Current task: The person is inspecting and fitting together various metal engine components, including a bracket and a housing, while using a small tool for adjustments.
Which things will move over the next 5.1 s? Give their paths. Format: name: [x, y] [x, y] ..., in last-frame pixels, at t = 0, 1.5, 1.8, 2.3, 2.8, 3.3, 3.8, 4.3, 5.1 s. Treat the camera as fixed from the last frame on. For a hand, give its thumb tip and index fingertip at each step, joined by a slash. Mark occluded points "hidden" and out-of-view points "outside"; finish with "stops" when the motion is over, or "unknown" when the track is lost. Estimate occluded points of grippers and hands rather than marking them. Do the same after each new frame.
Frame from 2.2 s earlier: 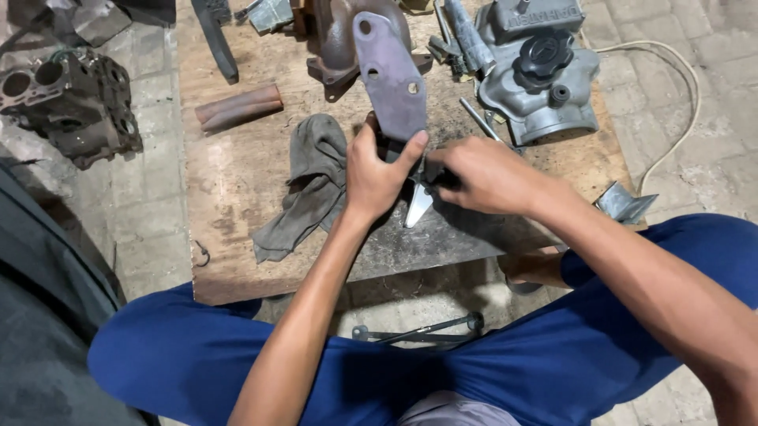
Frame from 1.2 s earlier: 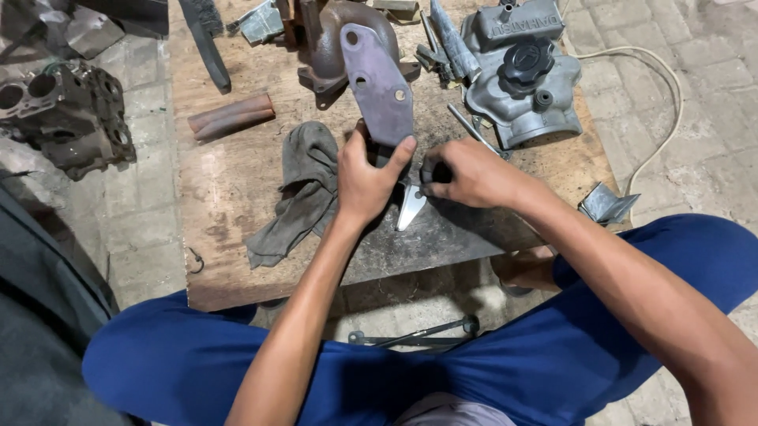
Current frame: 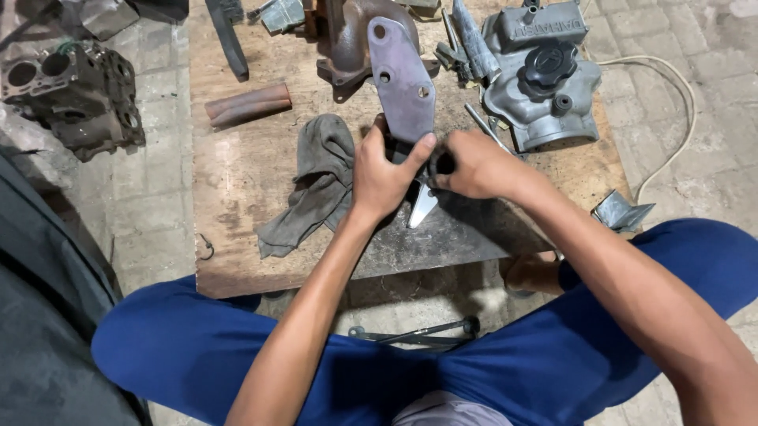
small dark piece of sandpaper: [442, 163] [456, 149] [433, 161] [433, 152] [432, 149] [450, 172] [440, 174] [442, 178] [443, 172]
right hand: [435, 188]/[450, 172] [441, 148]/[439, 135] [427, 169]/[418, 154] [417, 171]/[406, 162] [416, 173]/[408, 161] [459, 187]/[449, 168] [454, 198]/[448, 185] [445, 194]/[443, 181] [442, 191]/[445, 178]

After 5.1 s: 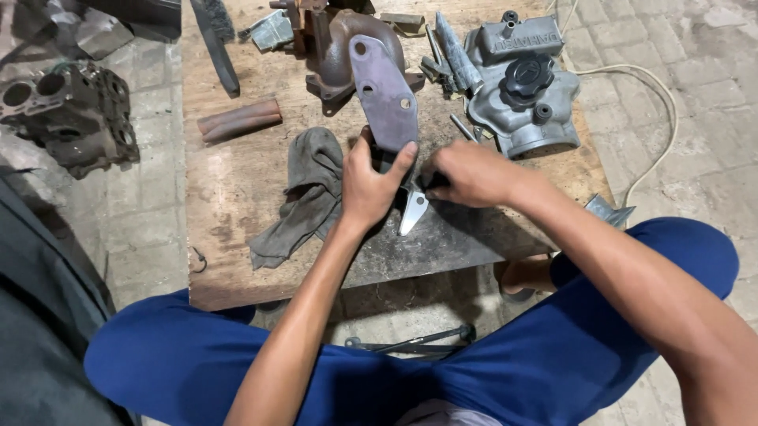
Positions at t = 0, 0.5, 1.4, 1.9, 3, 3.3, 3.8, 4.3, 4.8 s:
small dark piece of sandpaper: [432, 179] [438, 172] [431, 179] [436, 180] [428, 179] [430, 166] [431, 170] [414, 220] [420, 217]
right hand: [432, 197]/[435, 185] [438, 191]/[431, 180] [433, 199]/[434, 188] [433, 197]/[432, 183] [415, 204]/[439, 196] [418, 188]/[434, 178] [435, 187]/[426, 163] [422, 228]/[421, 225] [427, 230]/[428, 223]

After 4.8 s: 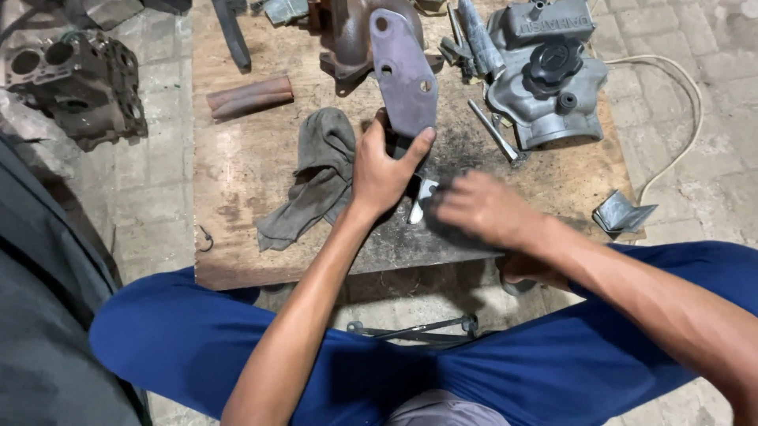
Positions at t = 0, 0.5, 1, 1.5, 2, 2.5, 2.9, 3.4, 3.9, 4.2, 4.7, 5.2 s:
small dark piece of sandpaper: [434, 206] [434, 175] [436, 184] [433, 199] [432, 205] [436, 187] [441, 191] [439, 180] [442, 174] [438, 184] [432, 183] [444, 189]
right hand: [440, 219]/[442, 213] [432, 229]/[433, 226] [440, 205]/[445, 202] [439, 214]/[437, 210] [437, 219]/[445, 216] [442, 208]/[451, 205] [447, 208]/[457, 207] [445, 195]/[449, 192] [446, 190]/[442, 179] [452, 194]/[452, 188] [440, 192]/[442, 188] [451, 192]/[454, 191]

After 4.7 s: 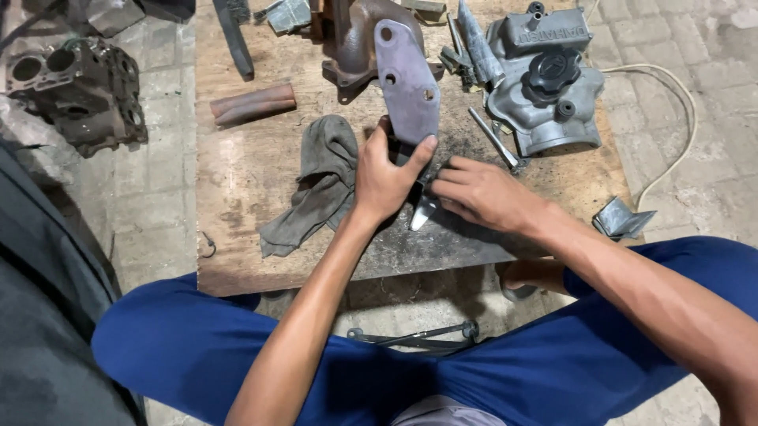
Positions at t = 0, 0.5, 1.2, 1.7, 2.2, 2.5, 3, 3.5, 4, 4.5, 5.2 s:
small dark piece of sandpaper: [432, 189] [445, 196] [444, 195] [450, 199] [445, 192] [435, 190] [444, 191] [450, 191] [455, 192] [453, 194] [457, 200]
right hand: [441, 199]/[443, 195] [451, 198]/[455, 197] [452, 202]/[452, 196] [456, 204]/[457, 201] [444, 197]/[441, 192] [443, 203]/[441, 200] [451, 197]/[458, 198] [454, 195]/[459, 195] [459, 194]/[468, 195] [462, 193]/[467, 193] [456, 205]/[470, 202]

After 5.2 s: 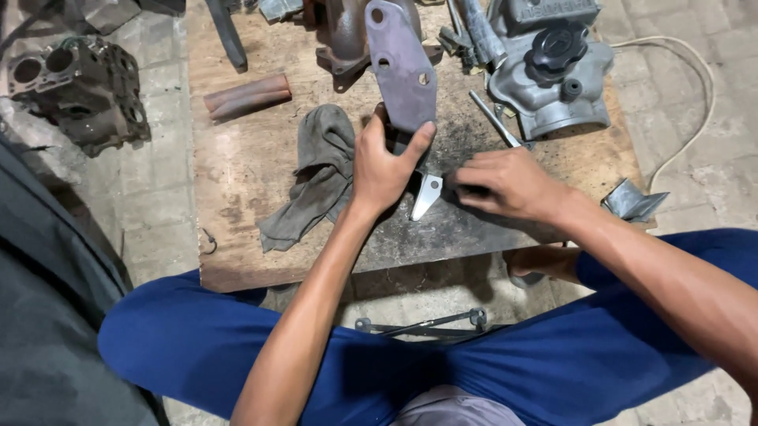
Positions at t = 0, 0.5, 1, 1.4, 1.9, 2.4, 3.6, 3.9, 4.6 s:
metal engine mount bracket: [411, 110] [412, 112] [413, 112] [411, 111] [411, 111] [418, 112] [425, 139] [427, 141] [446, 122]
small dark piece of sandpaper: [457, 189] [447, 181] [444, 181] [419, 228] [413, 229] [527, 87] [517, 104] [513, 123] [535, 175]
left hand: [436, 131]/[406, 120] [434, 132]/[404, 122] [437, 131]/[407, 122] [433, 131]/[406, 124] [435, 131]/[405, 122] [437, 129]/[413, 127] [410, 108]/[406, 93] [403, 107]/[417, 110] [396, 85]/[432, 80]
right hand: [457, 194]/[471, 190] [450, 190]/[458, 184] [449, 189]/[452, 184] [430, 231]/[427, 223] [423, 234]/[419, 222] [523, 89]/[514, 78] [512, 103]/[510, 109] [521, 117]/[516, 130] [518, 173]/[542, 174]

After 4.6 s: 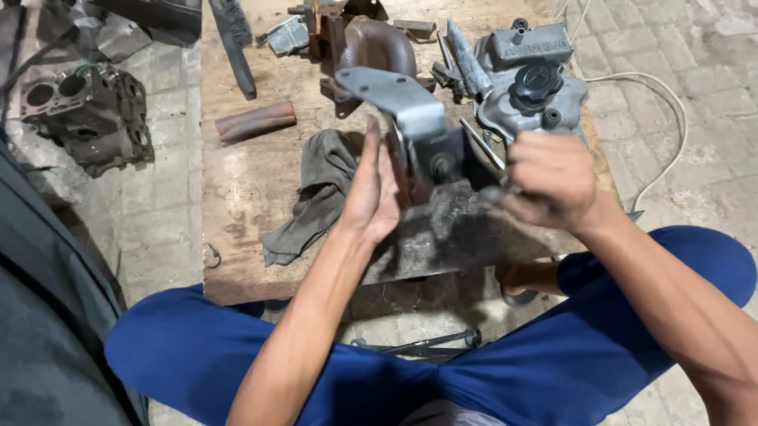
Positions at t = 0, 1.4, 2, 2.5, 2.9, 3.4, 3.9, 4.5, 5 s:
metal engine mount bracket: [424, 142] [381, 150] [395, 160] [393, 164] [358, 150] [369, 149] [365, 149] [356, 171] [331, 174]
small dark piece of sandpaper: [503, 189] [492, 180] [488, 181] [482, 190] [466, 172] [443, 168] [451, 168] [429, 208] [432, 233]
left hand: [377, 108]/[413, 105] [395, 155]/[380, 153] [402, 170]/[394, 165] [404, 165]/[395, 163] [364, 126]/[369, 132] [374, 136]/[378, 142] [369, 136]/[376, 139] [311, 146]/[326, 128] [312, 141]/[324, 141]
right hand: [488, 187]/[510, 188] [489, 195]/[495, 181] [488, 198]/[494, 189] [482, 209]/[491, 203] [459, 182]/[472, 174] [424, 185]/[441, 168] [442, 176]/[440, 172] [418, 218]/[415, 218] [418, 255]/[410, 249]

